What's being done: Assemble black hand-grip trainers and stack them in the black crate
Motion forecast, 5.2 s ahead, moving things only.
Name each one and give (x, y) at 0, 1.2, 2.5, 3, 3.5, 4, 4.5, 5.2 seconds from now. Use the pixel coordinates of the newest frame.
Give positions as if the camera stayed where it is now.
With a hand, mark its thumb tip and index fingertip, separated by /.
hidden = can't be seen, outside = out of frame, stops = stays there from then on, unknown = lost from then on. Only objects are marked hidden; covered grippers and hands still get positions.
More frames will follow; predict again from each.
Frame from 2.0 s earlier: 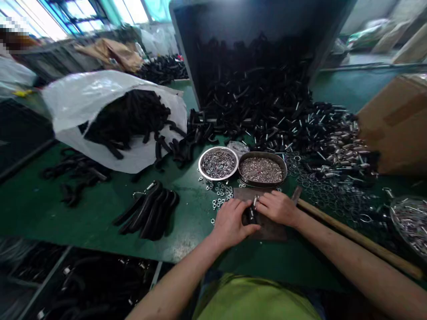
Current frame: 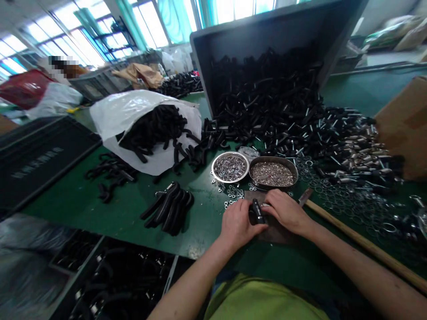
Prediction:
black hand-grip trainer with spring: (256, 212) (276, 217) (268, 218) (267, 226) (261, 221) (261, 221) (261, 221) (262, 225)
black hooked grip handle: hidden (234, 195) (257, 215) (257, 223) (251, 220) (251, 220) (251, 220) (249, 226)
left hand: (266, 227)/(254, 206) (236, 169)/(239, 175) (274, 230)/(262, 190) (274, 239)/(264, 204) (236, 178)/(237, 177) (228, 170)/(230, 170) (233, 170)/(232, 170) (257, 210)/(257, 213)
right hand: (261, 205)/(263, 205) (279, 197)/(273, 198) (267, 208)/(264, 218) (265, 215)/(265, 217) (247, 174)/(248, 176) (230, 166)/(233, 164) (248, 171)/(244, 169) (257, 201)/(255, 202)

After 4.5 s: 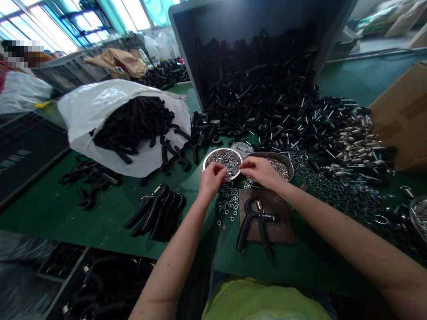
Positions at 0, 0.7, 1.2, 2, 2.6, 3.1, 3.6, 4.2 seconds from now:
wooden-handled hammer: (357, 233) (357, 233) (356, 236) (327, 255) (376, 248) stops
black hand-grip trainer with spring: (258, 222) (258, 225) (261, 223) (256, 222) (251, 212) (256, 219) stops
black hooked grip handle: (246, 222) (245, 228) (246, 223) (249, 216) (257, 216) (266, 226) stops
left hand: (226, 169)/(225, 169) (252, 212)/(253, 214) (259, 217)/(265, 216) (251, 226)/(252, 210) (263, 228)/(260, 216) (246, 204)/(246, 194) (239, 145)/(238, 145) (237, 145)/(237, 144)
right hand: (242, 170)/(238, 168) (253, 202)/(250, 202) (324, 217)/(331, 216) (297, 239)/(282, 222) (300, 199)/(294, 188) (252, 162)/(248, 164) (240, 149)/(242, 148) (247, 143)/(245, 142)

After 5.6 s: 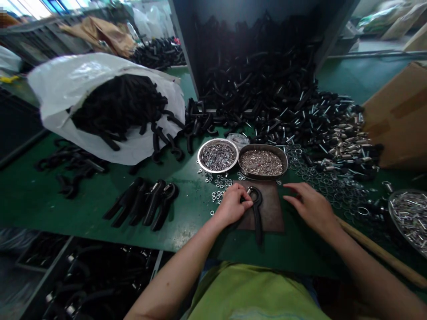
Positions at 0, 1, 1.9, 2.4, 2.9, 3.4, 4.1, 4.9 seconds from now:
wooden-handled hammer: (354, 233) (311, 219) (308, 237) (311, 223) (313, 211) stops
bunch of black hand-grip trainers: (145, 202) (145, 202) (145, 202) (145, 202) (139, 201) (137, 200) (137, 206) (133, 219)
left hand: (250, 204)/(250, 203) (252, 204)/(249, 201) (243, 216)/(239, 214) (238, 214)/(233, 212) (106, 200)/(103, 205) (120, 212)/(111, 203) (127, 185)/(143, 203) (158, 241)/(161, 220)
right hand: (287, 196)/(284, 187) (288, 201)/(276, 187) (285, 221)/(272, 205) unknown

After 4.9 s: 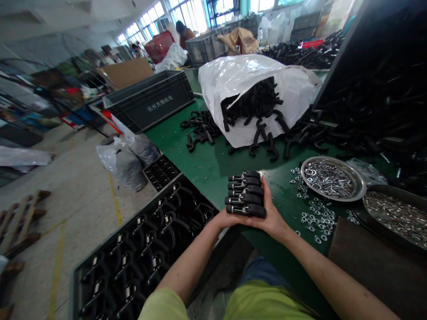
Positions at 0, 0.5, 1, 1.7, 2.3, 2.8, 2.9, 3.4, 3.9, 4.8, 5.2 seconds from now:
bunch of black hand-grip trainers: (246, 195) (248, 199) (203, 213) (183, 212) (192, 209) (193, 209) (193, 209) hidden hidden hidden hidden
black curved grip handle: hidden hidden hidden hidden hidden hidden hidden hidden hidden (298, 201) (314, 205)
right hand: (244, 222)/(265, 179) (249, 221)/(266, 181) (217, 245)/(221, 190) (238, 227)/(238, 197) (240, 226)/(239, 198) (241, 226)/(238, 202) (241, 227)/(238, 203) (311, 260)/(295, 239) outside/(415, 248) outside outside

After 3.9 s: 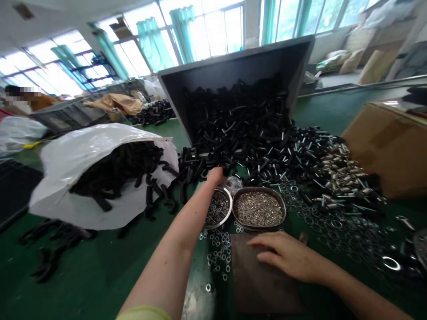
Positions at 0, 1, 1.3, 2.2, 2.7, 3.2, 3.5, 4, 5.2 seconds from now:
black curved grip handle: hidden (182, 263) (208, 243) (223, 277) (246, 282) (250, 273) (249, 283) (235, 302) (258, 287)
silver coil spring: hidden (325, 203) (312, 217) (259, 279) (263, 263) (261, 264) (251, 261) (232, 256) (258, 257)
left hand: (227, 178)/(226, 174) (201, 256)/(200, 253) (214, 245)/(209, 247) (253, 285)/(251, 272) (266, 282)/(262, 279) (268, 279)/(265, 266) (261, 287)/(264, 291) (238, 269)/(250, 285) (265, 272)/(269, 288)
right hand: (260, 259)/(247, 248) (323, 202)/(332, 200) (307, 220)/(306, 211) (256, 286)/(257, 275) (262, 268)/(257, 252) (258, 267)/(251, 256) (248, 260)/(243, 252) (284, 189)/(283, 187) (269, 266)/(273, 278)

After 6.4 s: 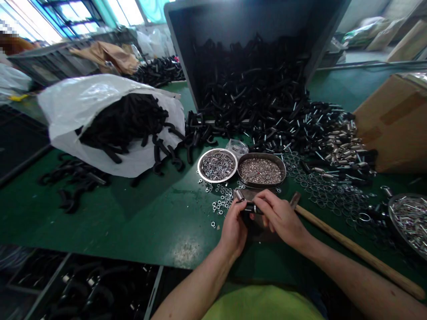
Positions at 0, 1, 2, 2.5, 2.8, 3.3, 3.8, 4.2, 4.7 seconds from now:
black curved grip handle: (246, 213) (236, 205) (242, 214) (243, 216) (245, 215) (244, 213) (231, 213) (239, 218) (242, 208)
silver coil spring: (239, 195) (237, 186) (247, 203) (248, 201) (248, 200) (248, 200) (238, 190) (243, 191) (253, 197)
adjusting screw with black knob: (254, 209) (242, 205) (245, 215) (246, 218) (248, 217) (247, 214) (227, 197) (233, 200) hidden
left hand: (246, 202)/(246, 200) (249, 210)/(232, 197) (250, 227)/(241, 207) (249, 226)/(241, 208) (250, 227)/(246, 202) (253, 224)/(245, 201) (220, 191)/(233, 197) (226, 193)/(241, 200) (256, 217)/(251, 202)
right hand: (257, 201)/(253, 205) (240, 195)/(242, 206) (246, 196)/(242, 199) (244, 209)/(242, 208) (239, 151)/(237, 153) (232, 149)/(232, 149) (241, 192)/(244, 194) (245, 199)/(248, 203) (256, 206)/(252, 208)

